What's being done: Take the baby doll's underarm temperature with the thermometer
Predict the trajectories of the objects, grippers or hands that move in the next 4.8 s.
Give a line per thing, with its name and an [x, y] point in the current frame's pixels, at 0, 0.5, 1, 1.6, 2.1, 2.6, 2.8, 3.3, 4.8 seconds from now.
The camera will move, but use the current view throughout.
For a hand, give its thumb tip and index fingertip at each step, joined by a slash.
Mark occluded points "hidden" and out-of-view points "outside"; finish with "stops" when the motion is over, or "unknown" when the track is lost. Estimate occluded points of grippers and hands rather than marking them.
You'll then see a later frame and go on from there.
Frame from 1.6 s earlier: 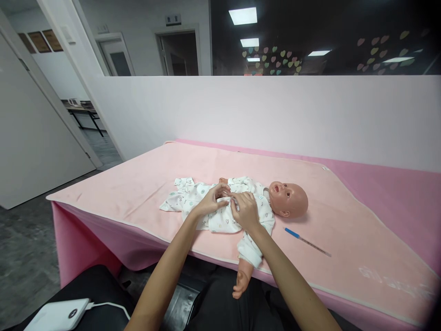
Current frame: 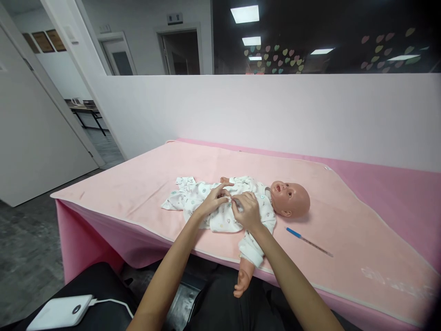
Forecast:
left hand: [228, 200]/[235, 184] [228, 201]/[235, 185] [229, 198]/[236, 187] [229, 198]/[236, 186] [229, 198]/[234, 187] [230, 197]/[231, 189] [230, 197]/[229, 191] [229, 198]/[222, 194] [229, 196]/[227, 195]

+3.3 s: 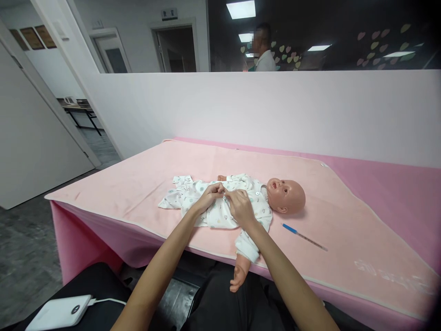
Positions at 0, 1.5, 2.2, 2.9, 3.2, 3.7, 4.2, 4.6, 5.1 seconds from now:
thermometer with blue end: [304, 236] [304, 236] [304, 236] [304, 236] [300, 233] [307, 232] [292, 238] [313, 195] [304, 197]
left hand: [225, 196]/[218, 193] [226, 194]/[223, 193] [230, 199]/[230, 196] [230, 196]/[227, 193] [227, 192]/[223, 190] [225, 189]/[224, 187] [219, 190]/[222, 179] [213, 182]/[214, 178] [214, 181]/[215, 179]
right hand: [230, 198]/[223, 196] [231, 195]/[227, 193] [235, 196]/[229, 194] [242, 197]/[236, 193] [303, 238]/[304, 231] [321, 238]/[319, 240] [306, 214]/[320, 237] [317, 188]/[333, 213] [318, 188]/[336, 212]

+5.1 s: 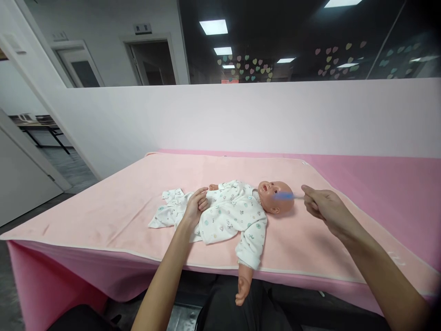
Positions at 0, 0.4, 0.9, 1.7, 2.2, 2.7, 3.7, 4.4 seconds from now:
thermometer with blue end: [294, 197] [299, 192] [298, 206] [276, 229] [284, 229] stops
left hand: [207, 192]/[208, 190] [213, 197]/[215, 196] [253, 191]/[253, 192] [248, 195]/[251, 197] [247, 197]/[250, 198] [237, 196]/[238, 195] [234, 202]/[235, 202] [236, 203]/[236, 204]
right hand: [304, 187]/[322, 207] [283, 191]/[299, 211] [286, 205]/[297, 223] [280, 214]/[278, 214] [251, 199]/[248, 191] [251, 198]/[250, 197] [240, 205]/[240, 194] [241, 202]/[242, 203]

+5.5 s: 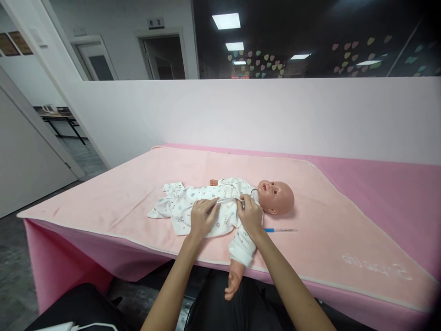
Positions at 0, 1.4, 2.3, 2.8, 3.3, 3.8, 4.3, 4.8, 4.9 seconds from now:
thermometer with blue end: [280, 230] [280, 230] [283, 231] [282, 229] [271, 198] [235, 191] hidden hidden hidden
left hand: [218, 205]/[220, 200] [245, 188]/[250, 186] [248, 202]/[250, 198] [234, 179]/[232, 185] [238, 183]/[237, 180] [234, 174]/[236, 178] [238, 179]/[241, 173] [224, 185]/[227, 177] [225, 187]/[230, 178]
right hand: [239, 199]/[240, 200] [241, 200]/[241, 200] [303, 240]/[299, 231] [300, 237]/[298, 235] [292, 208]/[291, 206] [239, 191]/[237, 194] [233, 185]/[234, 185] [233, 188]/[229, 186] [236, 190]/[231, 188]

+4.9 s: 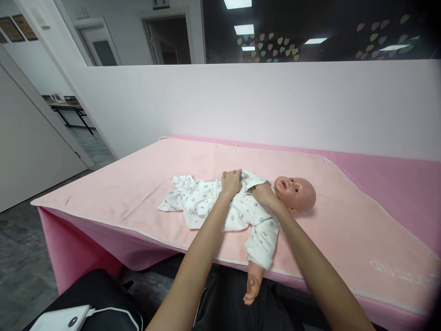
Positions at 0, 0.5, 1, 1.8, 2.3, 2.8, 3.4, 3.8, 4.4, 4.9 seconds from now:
left hand: [238, 181]/[242, 171] [240, 178]/[243, 175] [245, 179]/[249, 172] stops
right hand: [251, 184]/[245, 182] [255, 187]/[249, 185] [253, 187]/[248, 185] [294, 176]/[288, 173] [303, 177]/[297, 177] [319, 178]/[315, 176] [292, 183]/[295, 173] [298, 180]/[300, 175] [309, 183]/[301, 185] [295, 182]/[294, 175]

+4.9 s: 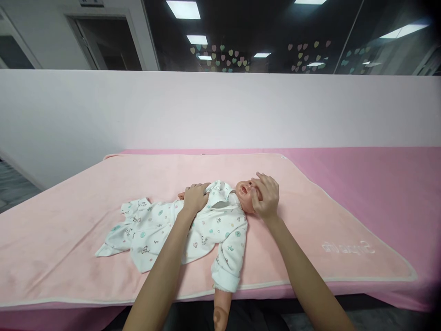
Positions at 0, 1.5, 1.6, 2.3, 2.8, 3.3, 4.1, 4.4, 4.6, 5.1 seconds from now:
left hand: [210, 191]/[211, 185] [207, 191]/[208, 184] [206, 191]/[206, 182] [228, 199]/[231, 192] [210, 186]/[212, 179] [209, 183]/[212, 180] [223, 193]/[225, 189] [225, 198]/[226, 194] [225, 193]/[226, 192] [219, 185]/[209, 198]
right hand: [254, 189]/[251, 181] [262, 183]/[261, 179] [262, 183]/[261, 179] [265, 181]/[261, 179] [257, 185]/[260, 178] [251, 189]/[244, 183] [247, 181]/[241, 176] [247, 180]/[243, 175] [248, 180]/[245, 174] [250, 180]/[248, 173]

